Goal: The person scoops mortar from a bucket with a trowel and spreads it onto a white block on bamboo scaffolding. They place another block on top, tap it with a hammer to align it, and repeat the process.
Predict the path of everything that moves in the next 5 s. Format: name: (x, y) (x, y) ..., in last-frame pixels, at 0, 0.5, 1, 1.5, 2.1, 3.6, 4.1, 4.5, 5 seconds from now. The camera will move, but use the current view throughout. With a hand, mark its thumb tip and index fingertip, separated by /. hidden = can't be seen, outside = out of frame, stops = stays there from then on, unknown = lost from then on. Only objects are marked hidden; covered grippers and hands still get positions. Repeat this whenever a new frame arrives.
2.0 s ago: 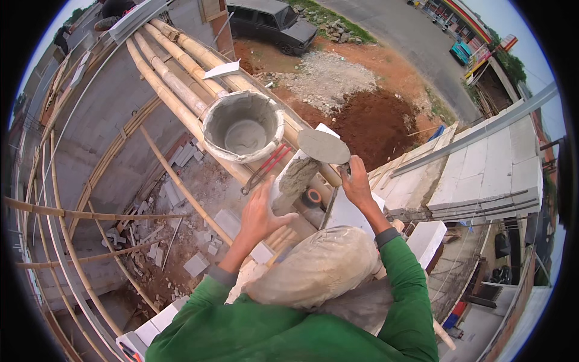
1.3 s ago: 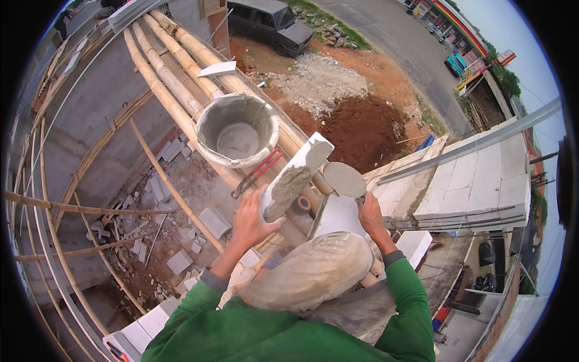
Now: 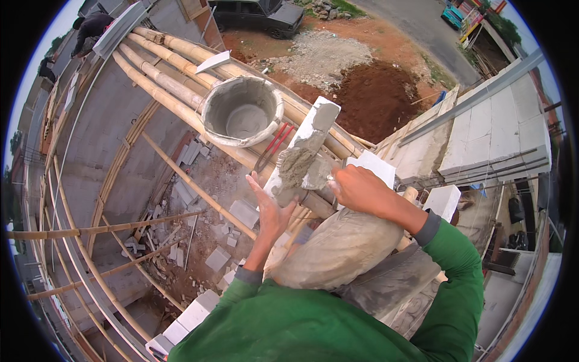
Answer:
green-handled mortar trowel: (312, 174) (403, 156) (478, 280) (424, 283) (474, 260) (428, 224) (424, 239) (430, 225) (441, 262)
left hand: (297, 198)/(246, 177) (291, 205)/(246, 169) (344, 139)/(340, 134) (414, 175)/(394, 165) (403, 177)/(392, 167) (411, 176)/(386, 170) (409, 179)/(389, 173) (410, 183)/(386, 176) (408, 167)/(385, 164)
right hand: (334, 185)/(342, 184) (430, 182)/(423, 188) (477, 303)/(470, 299) (418, 300)/(414, 295) (461, 264)/(461, 262) (422, 237)/(418, 237) (422, 249)/(418, 257) (433, 230)/(428, 231) (433, 276)/(425, 283)

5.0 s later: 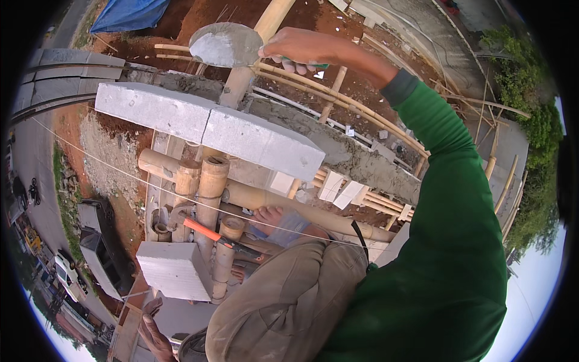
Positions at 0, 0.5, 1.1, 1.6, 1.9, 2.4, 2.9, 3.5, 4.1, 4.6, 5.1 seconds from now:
green-handled mortar trowel: (232, 46) (374, 170) (349, 163) (352, 148) (325, 96) (214, 15) (206, 87) (194, 79) (206, 53) (229, 82) (356, 163)
left hand: (138, 316)/(149, 305) (147, 316)/(155, 305) (151, 321)/(157, 311) (159, 322)/(166, 312) (163, 321)/(169, 312) (162, 325)/(169, 317) (161, 324)/(172, 318) (157, 325)/(170, 318) (160, 331)/(173, 323) (161, 325)/(172, 318) (156, 312)/(163, 302)
right hand: (268, 55)/(288, 65) (386, 185)/(389, 182) (356, 174)/(359, 174) (372, 169)/(374, 167) (350, 124)/(349, 123) (233, 48)/(240, 43) (225, 92)/(231, 89) (205, 87)/(218, 85) (218, 60)/(238, 61) (252, 85)/(268, 82) (372, 178)/(375, 177)

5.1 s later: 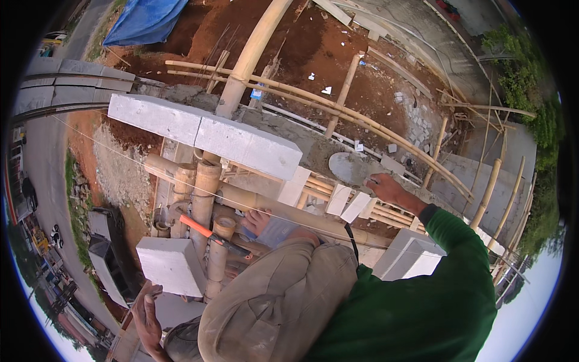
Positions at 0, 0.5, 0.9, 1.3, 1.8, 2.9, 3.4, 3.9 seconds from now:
green-handled mortar trowel: (349, 169) (329, 169) (323, 167) (321, 164) (297, 108) (204, 62) (198, 96) (220, 89)
left hand: (145, 294)/(154, 290) (147, 304)/(156, 301) (148, 300)/(158, 298) (152, 298)/(161, 296) (155, 301)/(162, 298) (155, 306)/(164, 304) (153, 303)/(163, 301) (153, 308)/(163, 305)
right hand: (365, 183)/(370, 182) (338, 182)/(343, 185) (330, 181)/(338, 184) (332, 179)/(339, 180) (321, 129)/(322, 121) (224, 70)/(233, 66) (223, 102)/(225, 102) (241, 91)/(245, 90)

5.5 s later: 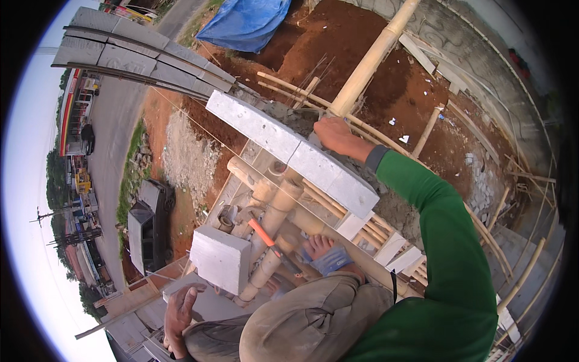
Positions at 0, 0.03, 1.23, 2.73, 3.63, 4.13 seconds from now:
green-handled mortar trowel: (309, 129) (310, 127) (395, 196) (389, 110) (394, 166) (407, 202)
left hand: (194, 289)/(202, 289) (194, 289)/(202, 289) (195, 276)/(202, 273) (199, 284)/(206, 288) (195, 277)/(202, 277) (196, 274)/(204, 275)
right hand: (326, 134)/(327, 135) (326, 134)/(327, 135) (390, 218)/(394, 221) (387, 157)/(391, 150) (404, 189)/(408, 185) (408, 221)/(412, 220)

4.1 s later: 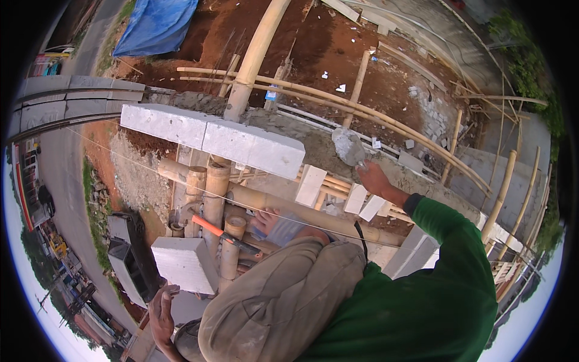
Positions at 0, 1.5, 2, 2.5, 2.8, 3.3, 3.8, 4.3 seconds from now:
green-handled mortar trowel: (350, 149) (331, 50) (276, 88) (264, 113) (292, 121) (317, 103) (168, 70) (142, 326)
mortar-coated bucket: hidden hidden hidden hidden hidden hidden outside (199, 328)
left hand: (163, 291)/(174, 289) (168, 298)/(176, 296) (168, 297)/(178, 296) (166, 292)/(176, 291) (165, 294)/(175, 291) (161, 319)/(164, 304) outside (213, 335)/(216, 327)
right hand: (357, 167)/(361, 166) (323, 96)/(327, 88) (299, 96)/(306, 92) (289, 111)/(290, 113) (317, 122)/(319, 121) (340, 126)/(348, 122) (186, 80)/(201, 60) (137, 321)/(130, 315)

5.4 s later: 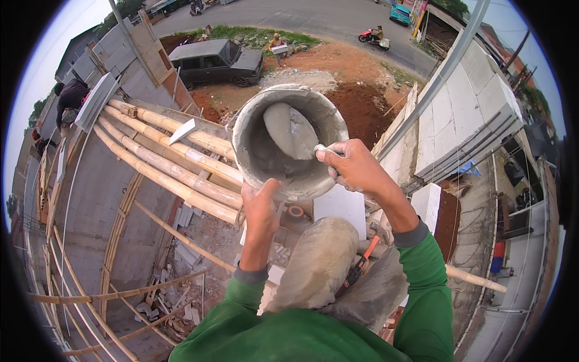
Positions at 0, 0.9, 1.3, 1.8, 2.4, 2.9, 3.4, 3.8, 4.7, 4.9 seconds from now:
green-handled mortar trowel: (294, 134) (445, 291) (404, 294) (416, 267) (440, 264) (410, 192) (416, 209) (469, 240) (424, 268) (416, 281)
mortar-coated bucket: (289, 142) (343, 150) (334, 146) (336, 147) (345, 152) (391, 187) (370, 172) (346, 157) (337, 150) (338, 150)
left hand: (275, 182)/(265, 167) (318, 168)/(316, 166) (307, 170)/(310, 153) (307, 170)/(309, 158) (320, 166)/(321, 161) (370, 199)/(372, 180) (347, 181)/(349, 170) (321, 162)/(321, 157) (312, 158)/(311, 152) (313, 160)/(314, 151)
right hand: (319, 155)/(326, 171) (438, 309)/(434, 310) (395, 310)/(397, 310) (404, 289)/(406, 288) (427, 283)/(428, 282) (411, 219)/(413, 216) (414, 225)/(407, 232) (462, 262)/(453, 262) (410, 285)/(412, 286) (402, 301)/(403, 300)

